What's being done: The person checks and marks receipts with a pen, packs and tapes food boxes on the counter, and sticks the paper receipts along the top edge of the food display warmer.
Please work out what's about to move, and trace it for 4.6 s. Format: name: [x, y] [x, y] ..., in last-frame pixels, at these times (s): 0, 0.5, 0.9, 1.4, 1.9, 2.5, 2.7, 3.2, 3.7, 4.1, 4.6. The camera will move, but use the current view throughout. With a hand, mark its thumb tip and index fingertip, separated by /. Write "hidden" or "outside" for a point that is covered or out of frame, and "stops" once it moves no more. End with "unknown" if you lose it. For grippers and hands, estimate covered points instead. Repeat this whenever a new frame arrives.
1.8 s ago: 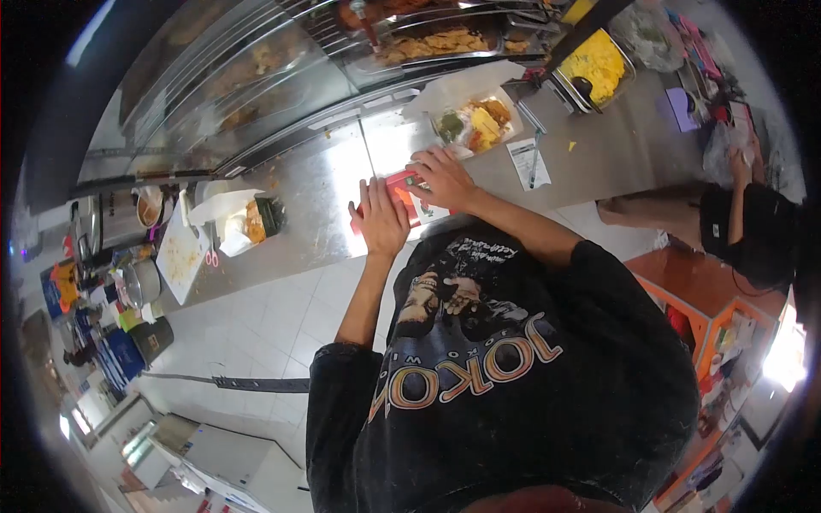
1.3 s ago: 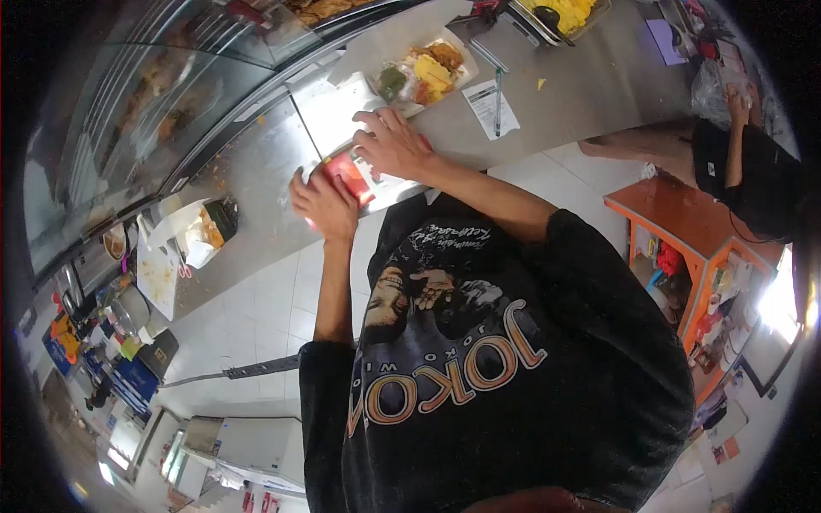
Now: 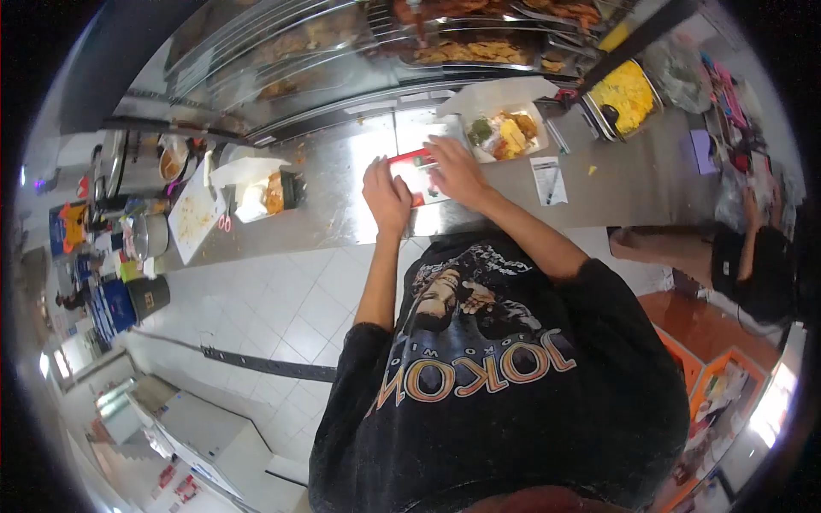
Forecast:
red takeaway food box: [418, 177] [414, 179] [368, 172] [336, 179] stops
red takeaway food box: [504, 132] [504, 132] [504, 132] [509, 138] [466, 171] [463, 169] [462, 165] [458, 148] [455, 144] [459, 144] [480, 139]
left hand: [395, 178]/[383, 162] [411, 170]/[391, 159] [391, 186]/[354, 163] [498, 186]/[496, 171] [473, 180]/[458, 138] [456, 151]/[436, 134] [432, 160]/[415, 149] [431, 162]/[418, 159] [429, 158]/[417, 158] [460, 134]/[441, 124] [491, 160]/[465, 116]
right hand: [428, 169]/[430, 154] [426, 162]/[429, 147] [530, 151]/[541, 151] [548, 130]/[538, 133] [453, 132]/[449, 120] [470, 147]/[474, 143] [484, 156]/[493, 143] [486, 146]/[489, 142] [492, 141]/[494, 133] [466, 125]/[471, 119] [640, 136]/[652, 138]

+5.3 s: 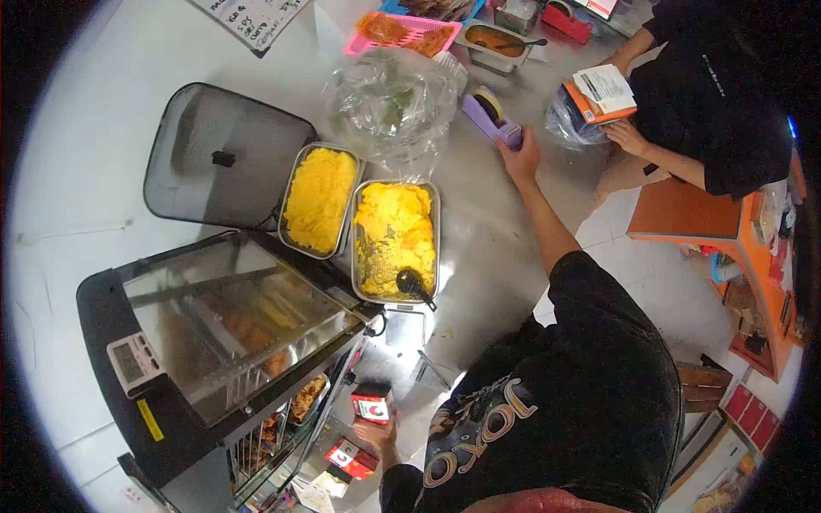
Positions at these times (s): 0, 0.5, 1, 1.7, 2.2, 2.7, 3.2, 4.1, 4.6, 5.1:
red takeaway food box: [351, 459] [351, 459] [351, 459] [351, 459] [351, 459] [344, 453] [366, 450] stops
purple tape dispenser: [491, 117] [471, 239] [457, 255] stops
left hand: [394, 410]/[354, 417] [395, 409]/[357, 414] [393, 409]/[357, 413] [391, 420]/[355, 421] [391, 423]/[358, 422] [359, 449]/[335, 462] [383, 449]/[358, 453] [381, 458]/[362, 464] [404, 438]/[393, 434] [435, 372]/[413, 365]
right hand: [494, 139]/[516, 127] [478, 248]/[492, 240] [478, 284]/[475, 283] [353, 411]/[351, 406] [363, 424]/[347, 414] [464, 271]/[480, 264] [479, 274]/[487, 270] [362, 456]/[362, 452] [435, 386]/[436, 371] [436, 368]/[434, 361]

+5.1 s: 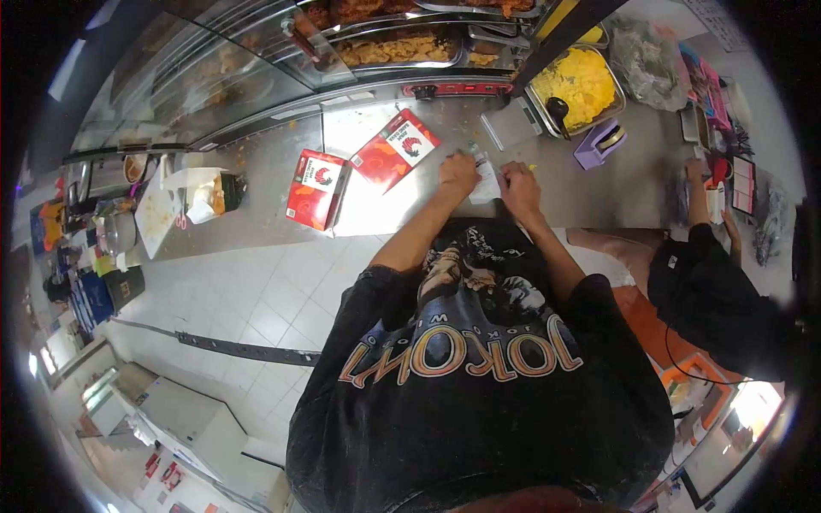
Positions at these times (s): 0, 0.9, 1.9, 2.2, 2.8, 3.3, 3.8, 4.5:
red takeaway food box: [395, 150] [395, 150] [395, 150] [392, 146] [398, 133] [457, 139] [452, 141] [448, 141]
white paper receipt: [482, 180] [403, 144] [398, 140] [395, 143] [396, 127] [460, 141] [455, 140] [452, 141]
green-tipped pen: [499, 179] [509, 161] stops
left hand: [479, 182]/[466, 158] [406, 161]/[404, 149] [416, 171]/[398, 141] [407, 175]/[398, 149] [432, 160]/[401, 137] [468, 174]/[468, 143] [459, 175]/[454, 146] [445, 173]/[447, 152]
right hand: [499, 178]/[505, 171] [583, 144]/[591, 148] [481, 130]/[479, 129] [406, 133]/[415, 121] [582, 143]/[588, 152] [602, 144]/[593, 145] [559, 143]/[557, 143] [476, 135]/[481, 135]

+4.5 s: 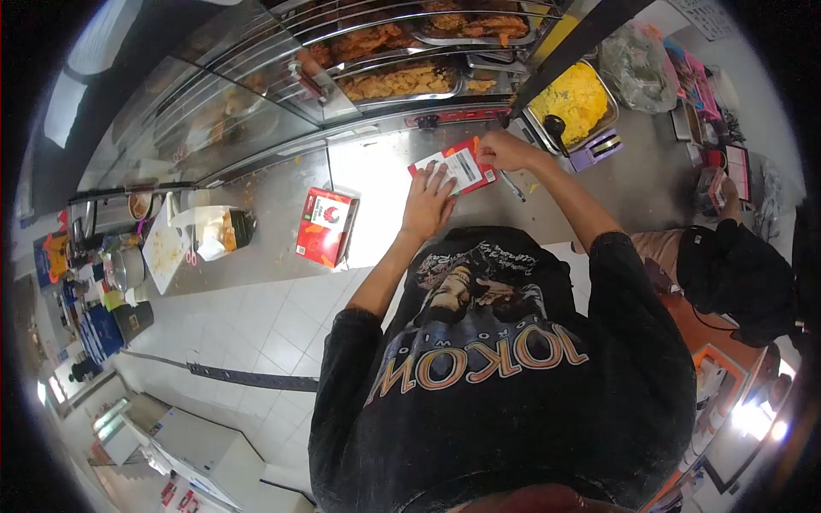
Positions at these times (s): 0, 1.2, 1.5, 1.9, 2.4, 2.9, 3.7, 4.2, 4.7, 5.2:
red takeaway food box: [326, 227] [326, 227] [326, 219] [433, 210] [628, 208] [633, 196] [641, 179] stops
red takeaway food box: [453, 169] [450, 174] [442, 177] [559, 202] [681, 237] [655, 189] [664, 173] stops
white paper receipt: [457, 169] [445, 176] [438, 179] [570, 200] [690, 240] [662, 190] [672, 170] stops
left hand: [453, 201]/[453, 181] [426, 226]/[420, 197] [340, 239]/[305, 215] [428, 239]/[421, 202] [620, 211]/[647, 192] [655, 158]/[640, 158] [602, 223]/[600, 214] [316, 215]/[312, 199] [145, 168]/[140, 158] [107, 162]/[113, 145]
right hand: [480, 162]/[485, 162] [484, 182]/[467, 144] [466, 196]/[434, 159] [555, 233]/[579, 190] [667, 251]/[691, 243] [670, 201]/[676, 202] [637, 247]/[633, 240] [530, 177]/[525, 177] [421, 213]/[425, 202] [425, 220]/[428, 210]

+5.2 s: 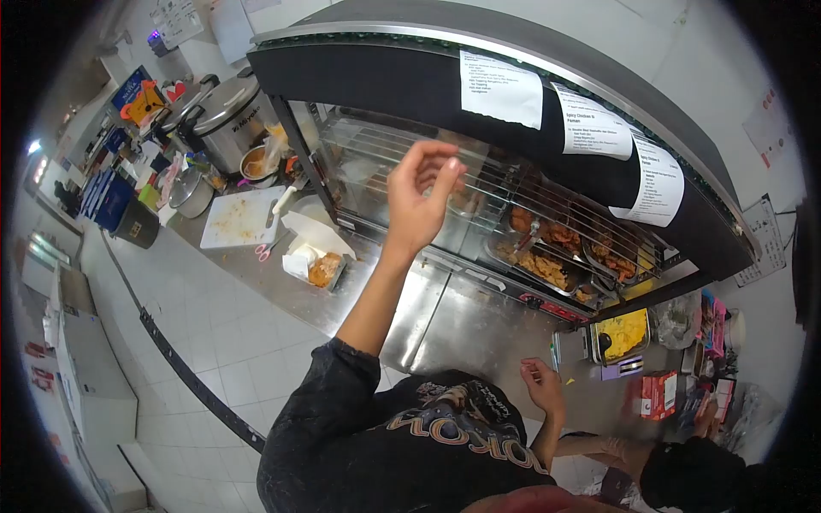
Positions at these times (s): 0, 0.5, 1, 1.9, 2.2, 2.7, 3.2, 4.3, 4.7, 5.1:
open box of rice and chicken: [317, 264] [317, 264] [381, 296] [528, 363] stops
white paper receipt: [299, 262] hidden hidden [563, 371] [581, 359] [574, 352] [574, 355] [576, 345] stops
left hand: [453, 161]/[454, 153] [281, 248]/[269, 247] [358, 262]/[356, 262] [535, 336]/[530, 336] [623, 362]/[621, 341] [639, 368]/[634, 346] [629, 363]/[626, 340] [626, 347]/[621, 327] stops
right hand: [523, 369]/[525, 363] [518, 384]/[521, 377] [441, 324]/[445, 324] [578, 373]/[575, 370] [623, 378]/[614, 374] [628, 389]/[621, 389] [625, 388]/[618, 394] [624, 373]/[617, 376] stops

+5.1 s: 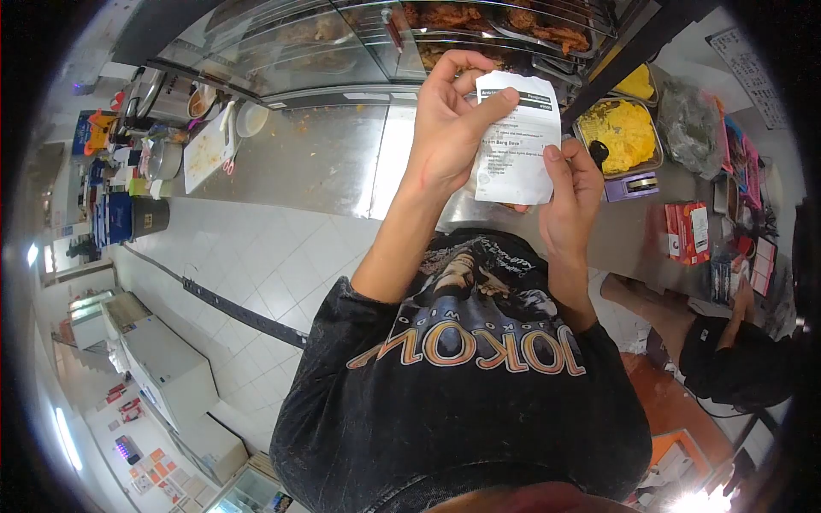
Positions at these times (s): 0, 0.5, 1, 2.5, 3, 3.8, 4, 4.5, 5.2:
white paper receipt: [517, 139] [514, 142] [510, 141] [687, 161] [555, 182] [485, 257] [544, 261] [574, 224] [570, 226]
green-tipped pen: hidden hidden hidden hidden hidden [553, 193] [581, 231] [617, 257] [590, 258]
dark sauce packet: hidden hidden hidden [746, 148] [683, 193] [509, 191] stops
left hand: [513, 95]/[491, 65] [510, 96]/[489, 68] [488, 99]/[541, 108] [691, 147]/[678, 163] [551, 158]/[557, 158] [489, 256]/[491, 241] [543, 256]/[542, 230] [564, 234]/[572, 224] [568, 242]/[569, 218]
right hand: [551, 148]/[544, 155] [553, 153]/[541, 161] [532, 148]/[526, 155] [745, 154]/[744, 154] [696, 190]/[682, 185] [551, 199]/[553, 195] [587, 241]/[580, 233] [626, 253]/[615, 250] [578, 243]/[581, 238]

